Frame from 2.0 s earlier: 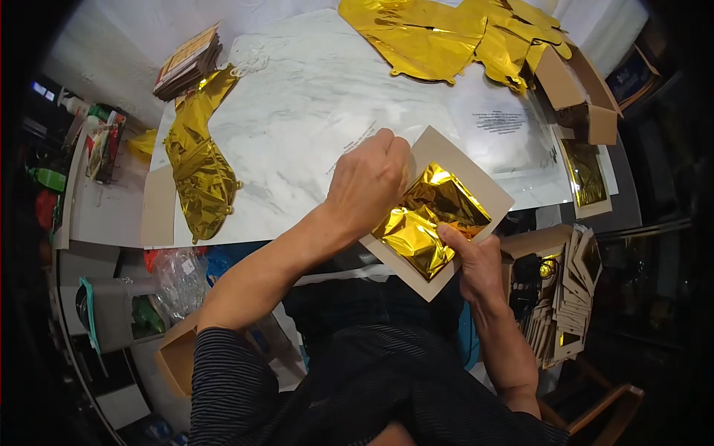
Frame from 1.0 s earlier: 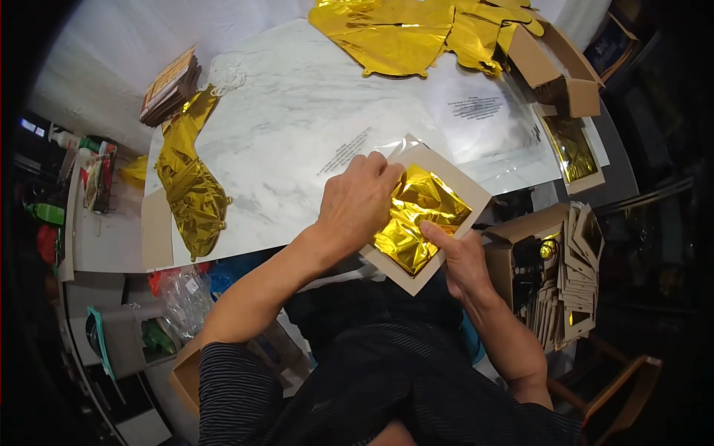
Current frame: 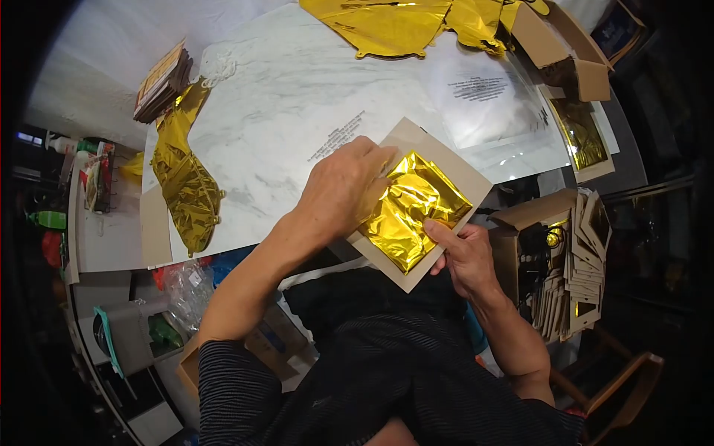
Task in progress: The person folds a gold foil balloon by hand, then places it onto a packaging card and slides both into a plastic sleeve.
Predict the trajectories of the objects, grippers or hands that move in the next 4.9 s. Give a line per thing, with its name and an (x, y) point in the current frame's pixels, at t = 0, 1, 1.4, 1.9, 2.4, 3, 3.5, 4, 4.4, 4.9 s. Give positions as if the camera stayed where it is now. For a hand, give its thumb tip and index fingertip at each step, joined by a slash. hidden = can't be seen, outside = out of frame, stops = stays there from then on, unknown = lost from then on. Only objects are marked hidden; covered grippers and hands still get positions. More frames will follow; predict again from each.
folded gold foil balloon: (414, 210) (413, 211) (409, 212) (409, 212) (406, 212) (414, 206) (418, 206) (401, 208) (393, 204) (382, 196)
brown packaging card: (415, 203) (415, 205) (410, 206) (411, 204) (408, 204) (414, 198) (418, 196) (400, 198) (392, 193) (378, 190)
clear plastic sleeve: (340, 140) (345, 133) (339, 135) (338, 140) (338, 142) (349, 141) (355, 148) (347, 147) (347, 145) (355, 157)
left hand: (383, 182)/(393, 159) (380, 167)/(376, 157) (369, 179)/(379, 152) (370, 168)/(375, 147) (353, 188)/(394, 150) (373, 194)/(377, 179) (389, 198)/(392, 186) (375, 195)/(385, 168) (367, 188)/(365, 174) (347, 200)/(348, 182)
right hand: (428, 223)/(422, 233) (427, 224)/(421, 236) (426, 224)/(421, 237) (422, 224)/(416, 235) (421, 225)/(414, 234) (419, 223)/(413, 234) (406, 227)/(401, 239) (413, 230)/(402, 248) (402, 231)/(394, 250) (400, 224)/(389, 242)

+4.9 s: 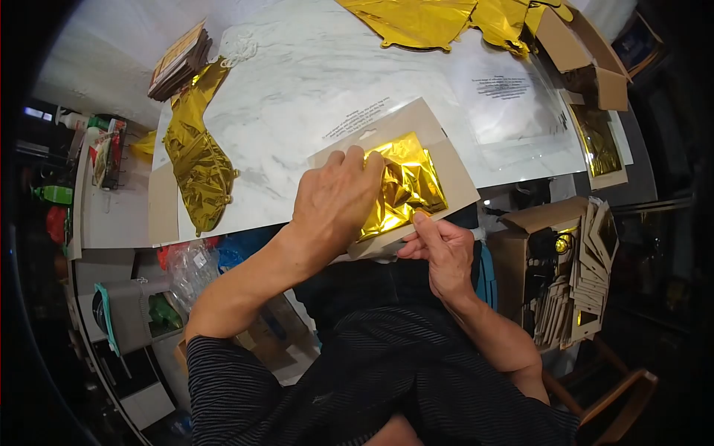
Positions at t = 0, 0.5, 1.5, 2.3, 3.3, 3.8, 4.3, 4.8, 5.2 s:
folded gold foil balloon: (402, 185) (411, 180) (335, 184) (317, 180) (334, 172) (342, 194) (346, 196) (336, 197) (329, 198)
brown packaging card: (398, 178) (411, 173) (344, 166) (352, 153) (345, 161) (344, 185) (347, 191) (337, 191) (331, 193)
clear plastic sleeve: (379, 143) (378, 141) (334, 158) (347, 148) (338, 158) (341, 177) (345, 186) (335, 187) (331, 189)
left hand: (367, 186)/(369, 167) (391, 189)/(393, 168) (390, 192)/(387, 173) (391, 193)/(398, 174) (361, 206)/(358, 194) (366, 258)/(370, 241) (352, 259)/(367, 247) (334, 229)/(348, 221) (349, 235)/(360, 229)
right hand: (419, 214)/(405, 232) (414, 213)/(400, 232) (387, 227)/(382, 243) (371, 233)/(361, 249) (372, 227)/(364, 245) (377, 229)/(368, 245) (407, 230)/(396, 227) (393, 220)/(383, 224) (382, 233)/(375, 233)

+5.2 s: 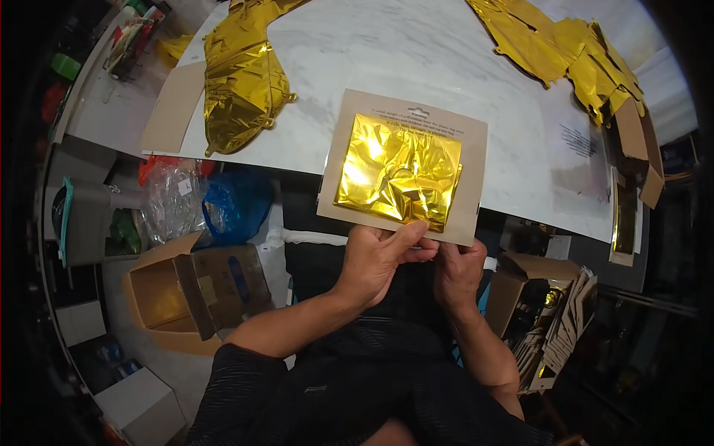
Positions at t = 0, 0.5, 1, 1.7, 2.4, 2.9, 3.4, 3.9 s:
folded gold foil balloon: (399, 172) (409, 176) (419, 164) (423, 168) (419, 178) (419, 182) (426, 189) (430, 201)
brown packaging card: (404, 167) (413, 172) (420, 162) (425, 165) (421, 172) (423, 177) (428, 182) (428, 191)
clear plastic sleeve: (405, 163) (414, 168) (421, 159) (425, 165) (420, 170) (423, 177) (428, 182) (428, 189)
left hand: (416, 222)/(424, 218) (436, 229)/(440, 225) (445, 216)/(449, 222) (374, 218)/(374, 199) (364, 225)/(369, 210) (372, 233)/(375, 219) (374, 237)/(377, 233) (325, 165)/(321, 163)
right hand: (440, 231)/(430, 229) (442, 237)/(436, 237) (457, 243)/(447, 233) (469, 227)/(454, 238) (471, 231)/(454, 248) (462, 240)/(448, 247) (454, 243)/(440, 247) (461, 243)/(450, 248)

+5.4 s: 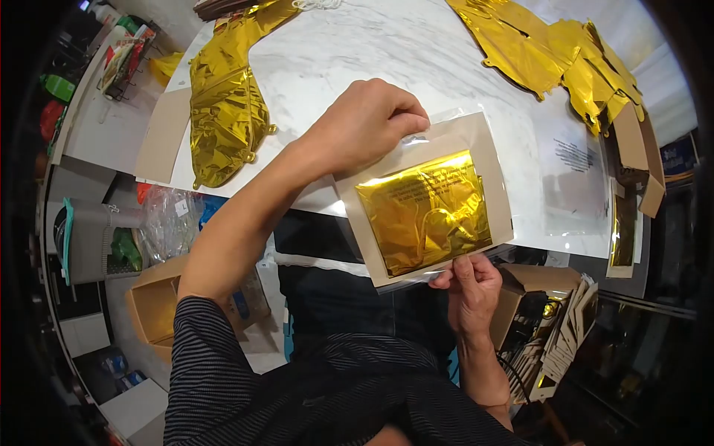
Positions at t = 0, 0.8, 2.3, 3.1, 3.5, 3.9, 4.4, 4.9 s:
folded gold foil balloon: (425, 212) (427, 221) (422, 220) (421, 215) (424, 216) (426, 214) (425, 198) (432, 195)
brown packaging card: (424, 202) (427, 209) (422, 210) (424, 201) (426, 199) (426, 202) (427, 180) (435, 180)
clear plastic sleeve: (424, 201) (427, 211) (422, 213) (424, 203) (426, 202) (426, 206) (427, 182) (435, 184)
left hand: (419, 125)/(415, 123) (414, 132)/(418, 135) (417, 129)/(420, 125) (417, 120)/(414, 127) (416, 132)/(418, 143) (414, 113)/(413, 131) (419, 100)/(432, 109) (439, 107)/(445, 121)
right hand: (461, 256)/(450, 262) (449, 271)/(445, 271) (444, 268)/(438, 269) (442, 264)/(437, 264) (444, 266)/(439, 267) (440, 266)/(432, 266) (441, 252)/(434, 255) (427, 256)/(413, 260)

